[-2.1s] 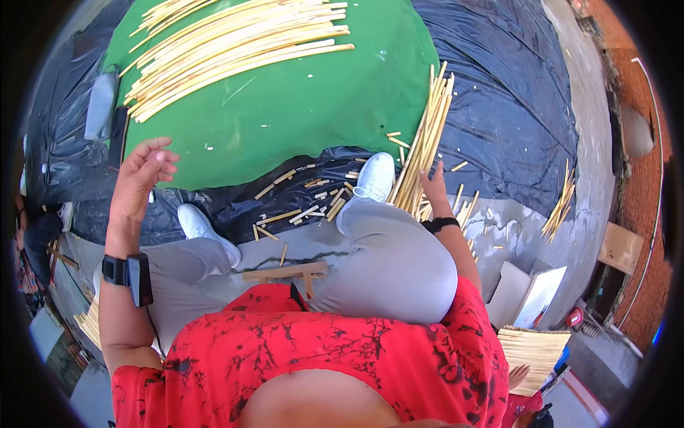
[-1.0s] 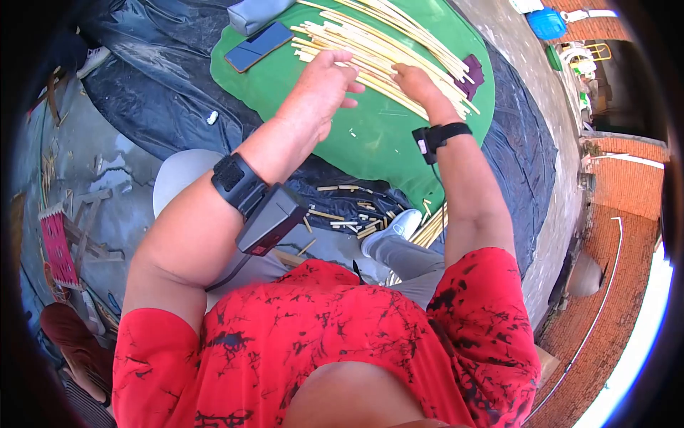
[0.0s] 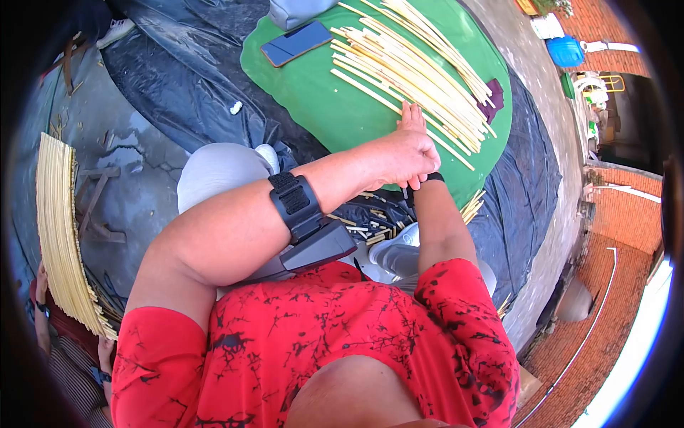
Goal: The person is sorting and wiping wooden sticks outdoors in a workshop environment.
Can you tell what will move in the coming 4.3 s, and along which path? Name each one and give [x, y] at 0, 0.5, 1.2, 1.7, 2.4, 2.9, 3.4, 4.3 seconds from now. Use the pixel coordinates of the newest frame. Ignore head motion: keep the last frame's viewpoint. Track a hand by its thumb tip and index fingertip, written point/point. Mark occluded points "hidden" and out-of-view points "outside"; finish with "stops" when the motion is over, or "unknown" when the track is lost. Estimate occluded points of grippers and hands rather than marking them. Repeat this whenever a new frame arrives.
bundle of pale wooden sticks: [404, 113] [401, 113] [369, 71] [395, 94] [365, 84] [369, 85] [388, 88] [370, 86]
left hand: [437, 168]/[436, 171] [436, 162]/[435, 163] [394, 52]/[408, 70] [419, 69]/[426, 89] [390, 45]/[399, 65] [394, 60]/[401, 80] [415, 83]/[420, 104] [394, 61]/[393, 71]
right hand: [402, 126]/[408, 104] [401, 123]/[406, 119] [468, 125]/[473, 110] unknown

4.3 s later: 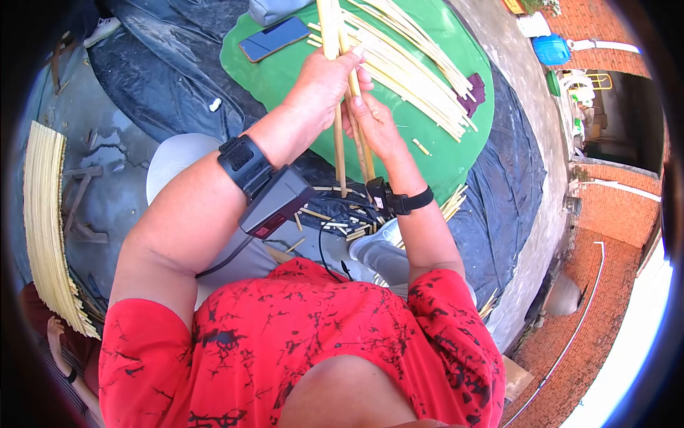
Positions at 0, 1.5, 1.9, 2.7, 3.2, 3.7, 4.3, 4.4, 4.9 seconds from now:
bundle of pale wooden sticks: [340, 75] [336, 80] [335, 77] [337, 75] [338, 77] [367, 66] [467, 78] [471, 71] [473, 85]
left hand: [362, 49]/[363, 60] [356, 52]/[357, 62] [356, 51]/[357, 62] [358, 51]/[356, 63] [358, 49]/[359, 62] [381, 38]/[377, 37] [472, 96]/[474, 32] [465, 85]/[468, 41] [461, 91]/[462, 48]
right hand: [354, 97]/[344, 107] [384, 110]/[390, 99] [387, 111]/[391, 101] [396, 100]/[400, 91] [426, 89]/[432, 82] [365, 92]/[374, 70] [406, 76]/[436, 59] [401, 77]/[431, 59] [414, 91]/[441, 74]

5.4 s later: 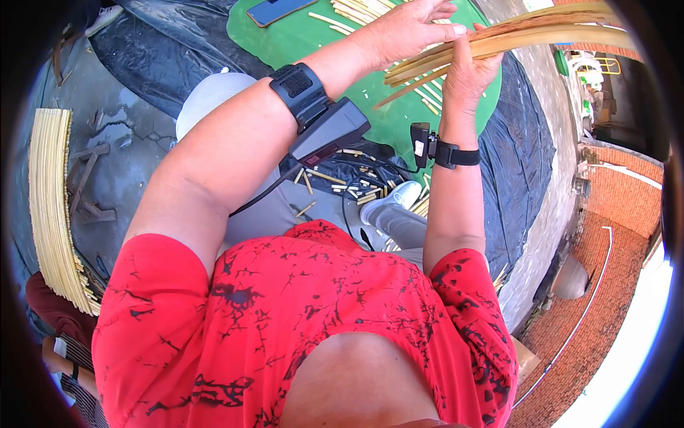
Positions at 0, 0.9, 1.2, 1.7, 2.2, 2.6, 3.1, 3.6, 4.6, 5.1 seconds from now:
bundle of pale wooden sticks: [494, 41] [488, 44] [387, 35] outside outside [498, 109] [568, 268] [552, 304] [457, 212] [445, 203]
left hand: [460, 29]/outside [451, 50]/[438, 21] [431, 22]/[424, 10] outside outside outside [401, 15]/[402, 19] [405, 47]/[400, 46] [226, 27]/[214, 13] [232, 16]/[220, 12]
right hand: [460, 31]/[480, 29] [452, 42]/[457, 40] [365, 71]/[367, 64] [353, 134]/[360, 121] [352, 123]/[377, 104] [500, 135]/[501, 130] [570, 266]/[565, 263] [552, 299]/[550, 303] [424, 239]/[427, 241] [415, 231]/[421, 234]

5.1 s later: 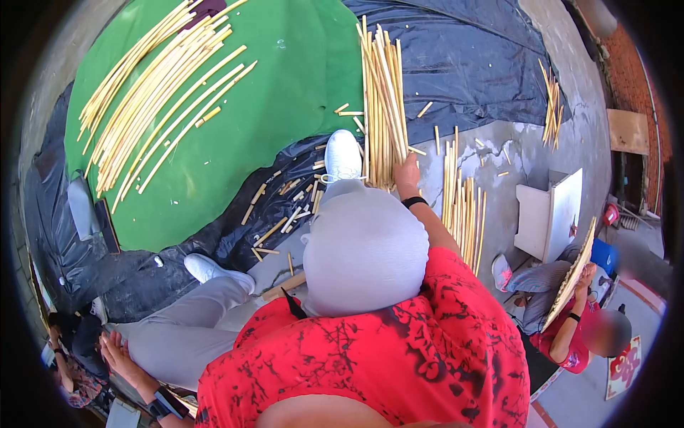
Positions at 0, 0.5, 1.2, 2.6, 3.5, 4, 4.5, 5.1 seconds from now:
bundle of pale wooden sticks: [392, 102] [373, 94] [379, 90] [386, 104] hidden hidden hidden hidden
bundle of pale wooden sticks: hidden hidden hidden [176, 112] [176, 112] [176, 112] [165, 128] [105, 144]
left hand: [104, 341]/[103, 331] [106, 340]/[103, 330] [104, 337]/[103, 328] [104, 340]/[104, 330] [85, 267]/[92, 245] [76, 274]/[80, 257] [109, 272]/[118, 261] [84, 259]/[98, 241]
right hand: [398, 164]/[407, 158] [379, 162]/[387, 157] [386, 156]/[394, 152] [386, 157]/[397, 142] [557, 30]/[539, 11] [53, 208]/[61, 188] [171, 122]/[162, 117] [111, 161]/[106, 157]

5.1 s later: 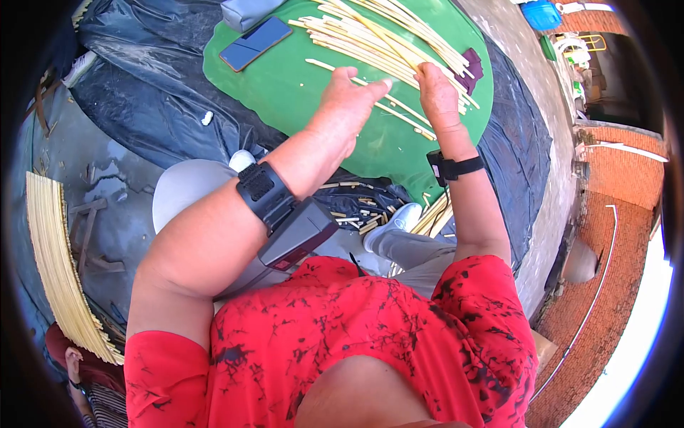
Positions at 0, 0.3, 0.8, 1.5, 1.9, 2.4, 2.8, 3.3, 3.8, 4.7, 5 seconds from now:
bundle of pale wooden sticks: [398, 47] [332, 78] [343, 87] [322, 75] [318, 75] [321, 82] [323, 84] [318, 81] [331, 85] [338, 88] [336, 88]
left hand: [390, 78]/[361, 76] [354, 54]/[372, 68] [373, 72]/[382, 84] [353, 62]/[364, 74] [351, 63]/[362, 76] [353, 72]/[364, 87] [354, 74]/[364, 88] [348, 68]/[344, 72] [359, 76]/[359, 83] [356, 75]/[357, 77] [356, 79]/[357, 85]
right hand: [418, 79]/[423, 73] [398, 98]/[400, 94] [414, 110]/[417, 107] [389, 93]/[391, 83] [390, 101]/[401, 80] [405, 86]/[406, 77] [402, 85]/[406, 77] [382, 108]/[382, 106] [406, 92]/[410, 84] [371, 123]/[364, 118] [402, 89]/[403, 83]

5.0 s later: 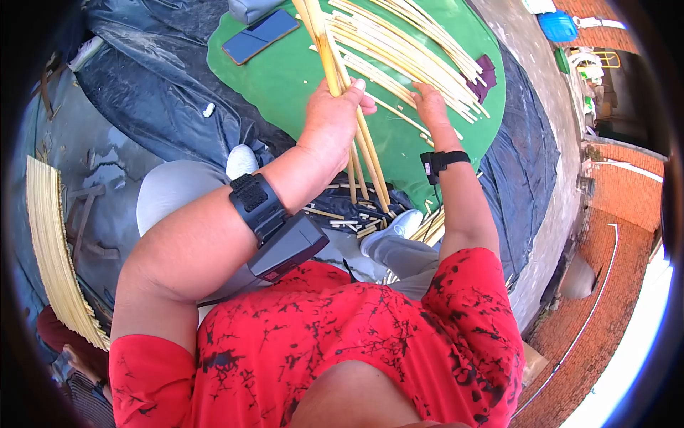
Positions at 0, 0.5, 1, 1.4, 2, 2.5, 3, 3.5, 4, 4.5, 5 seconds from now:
bundle of pale wooden sticks: [340, 88] [337, 89] [346, 100] [344, 93] [350, 78] [408, 85] [407, 114] [482, 98] [460, 121] [451, 114] [454, 107]
left hand: [360, 80]/[361, 87] [360, 80]/[358, 85] [365, 80]/[356, 78] [369, 87]/[364, 85] [373, 62]/[367, 64] [428, 46]/[426, 40] [453, 57]/[463, 52] [500, 132]/[504, 115] [499, 137]/[503, 112] [485, 133]/[488, 107] [482, 133]/[481, 115]
right hand: [410, 92]/[412, 87] [414, 90]/[417, 83] [375, 125]/[367, 121] [400, 104]/[402, 98] [444, 91]/[451, 88] [587, 178]/[587, 177] [442, 135]/[451, 129] [411, 129]/[430, 98] [416, 113]/[427, 97] [402, 121]/[414, 102] [396, 115]/[411, 98]

